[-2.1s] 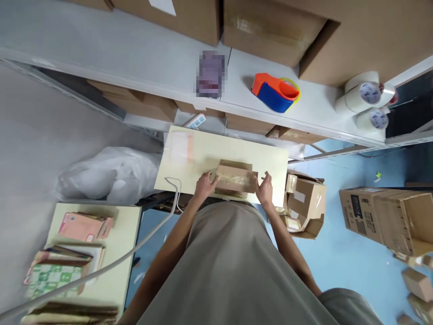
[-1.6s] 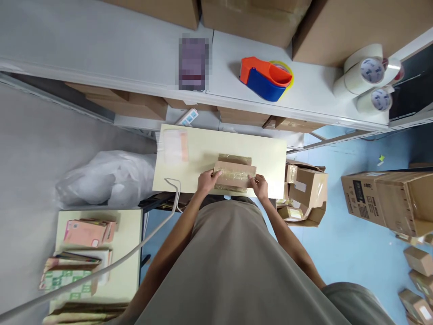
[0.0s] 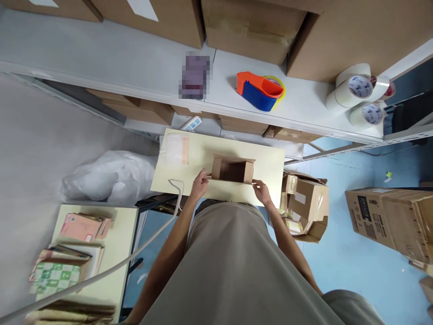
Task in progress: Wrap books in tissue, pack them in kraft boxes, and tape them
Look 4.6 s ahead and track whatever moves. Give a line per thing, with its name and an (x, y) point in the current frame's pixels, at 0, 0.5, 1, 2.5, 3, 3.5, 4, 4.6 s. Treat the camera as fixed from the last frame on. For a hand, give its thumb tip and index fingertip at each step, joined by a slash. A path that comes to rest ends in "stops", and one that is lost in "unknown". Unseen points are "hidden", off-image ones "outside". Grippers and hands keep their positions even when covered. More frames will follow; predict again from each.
pink book wrapped in white tissue: (176, 148) (176, 148) (176, 148) (175, 149) (169, 153) (191, 144) (226, 144) (225, 159)
left hand: (207, 177)/(207, 166) (225, 175)/(229, 169) (215, 183)/(212, 166) (172, 161)/(172, 157) (167, 161)/(172, 157) (173, 139)/(179, 140) (219, 149)/(217, 153) (226, 167)/(229, 171)
right hand: (253, 181)/(250, 181) (236, 178)/(232, 172) (249, 182)/(249, 179) (176, 154)/(184, 153) (172, 160)/(174, 159) (194, 154)/(203, 151) (237, 156)/(239, 155) (237, 159)/(232, 156)

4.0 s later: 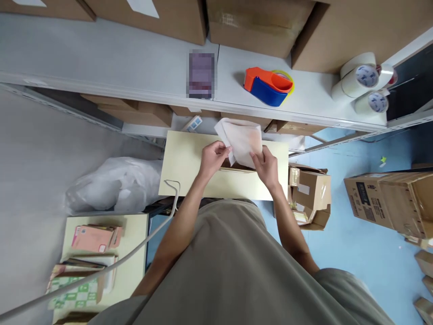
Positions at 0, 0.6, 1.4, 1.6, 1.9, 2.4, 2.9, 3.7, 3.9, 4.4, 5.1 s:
pink book wrapped in white tissue: (240, 142) (236, 157) (234, 162) (234, 162) (234, 162) (234, 162) (234, 162) hidden hidden hidden hidden
left hand: (232, 147)/(228, 151) (235, 164)/(238, 168) (219, 166)/(220, 165) (212, 167)/(207, 157) (221, 172)/(221, 162) (226, 180)/(223, 159) (224, 175)/(216, 151) (216, 166)/(218, 164) (215, 168)/(215, 164) (217, 168)/(217, 164) (219, 145)/(223, 140)
right hand: (251, 152)/(251, 152) (247, 155)/(241, 153) (252, 164)/(248, 158) (258, 165)/(256, 160) (251, 158)/(251, 150) (262, 163)/(261, 158) (248, 167)/(245, 168) (254, 168)/(251, 166) (253, 171)/(251, 171) (253, 171)/(252, 170) (261, 134)/(262, 129)

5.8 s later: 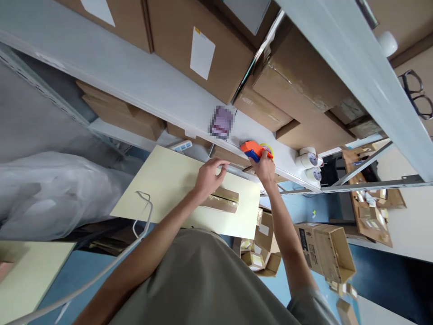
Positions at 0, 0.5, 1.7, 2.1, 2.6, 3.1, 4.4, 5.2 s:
orange and blue tape dispenser: (256, 152) (233, 186) (225, 197) (214, 193) (209, 193) (212, 195) (227, 204) (259, 214)
small kraft box with white label: (222, 200) (222, 200) (222, 200) (222, 200) (214, 196) (212, 200) (213, 199) (221, 199)
left hand: (224, 167)/(230, 166) (205, 177)/(207, 169) (192, 185)/(191, 189) (199, 189)/(195, 194) (203, 194)/(204, 194) (209, 201)/(212, 188) (207, 193)/(203, 192) (208, 191)/(204, 190)
right hand: (251, 158)/(260, 153) (225, 194)/(237, 188) (210, 199)/(229, 201) (199, 193)/(219, 197) (191, 193)/(212, 199) (198, 195)/(217, 199) (227, 202)/(231, 201) (257, 212)/(263, 217)

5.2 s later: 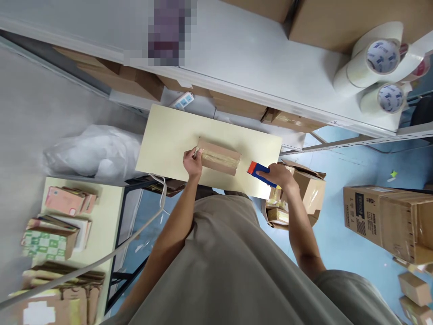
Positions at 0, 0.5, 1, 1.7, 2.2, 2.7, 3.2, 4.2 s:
orange and blue tape dispenser: (264, 174) (252, 169) (246, 160) (222, 193) (220, 181) (230, 200) (231, 202) (234, 196)
small kraft box with white label: (219, 157) (219, 157) (216, 158) (201, 173) (197, 155) stops
left hand: (199, 148)/(198, 147) (200, 148)/(200, 148) (200, 151)/(201, 153) (184, 182)/(186, 176) (178, 176)/(176, 167) (215, 198)/(217, 191) (213, 210)/(218, 205) (204, 181)/(203, 182)
right hand: (257, 173)/(267, 178) (243, 170)/(250, 170) (244, 156)/(244, 166) (214, 187)/(218, 196) (217, 182)/(222, 187) (228, 205)/(236, 201) (229, 210)/(237, 197) (233, 202)/(243, 194)

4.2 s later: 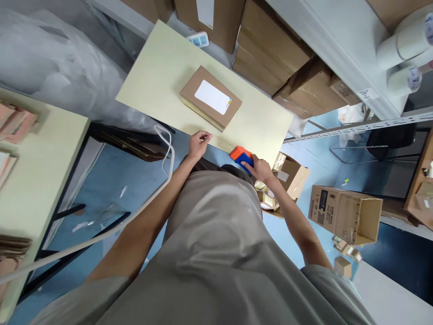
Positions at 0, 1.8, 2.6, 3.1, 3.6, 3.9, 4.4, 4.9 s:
orange and blue tape dispenser: (243, 158) (248, 151) (239, 140) (247, 138) (270, 122) (252, 111) (215, 128) (248, 133)
small kraft box with white label: (211, 97) (211, 97) (218, 93) (222, 93) (225, 92) (220, 91) (207, 93) (208, 95)
left hand: (211, 135)/(210, 137) (231, 114)/(228, 123) (221, 111)/(213, 114) unknown
right hand: (242, 162)/(250, 158) (240, 153)/(246, 152) (239, 144)/(238, 141) (244, 143)/(245, 139) (267, 126)/(268, 124) (253, 115)/(251, 110) (215, 130)/(211, 127) (247, 137)/(246, 134)

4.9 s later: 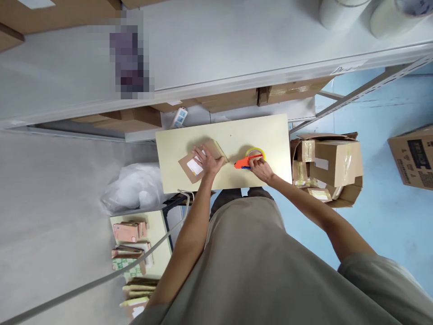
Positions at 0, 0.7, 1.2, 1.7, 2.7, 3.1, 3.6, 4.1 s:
orange and blue tape dispenser: (250, 160) (231, 168) (231, 147) (224, 130) (191, 46) stops
small kraft box with white label: (202, 161) (197, 161) (196, 160) (193, 161) (184, 167) (197, 162) (212, 167) (213, 169)
left hand: (223, 159)/(203, 146) (219, 169)/(218, 156) (215, 173)/(217, 156) (217, 172)/(216, 155) (184, 144)/(185, 133) (186, 146)/(186, 147) (198, 168)/(199, 167) (206, 167)/(208, 169)
right hand: (251, 166)/(249, 162) (236, 171)/(231, 167) (233, 152)/(232, 147) unknown

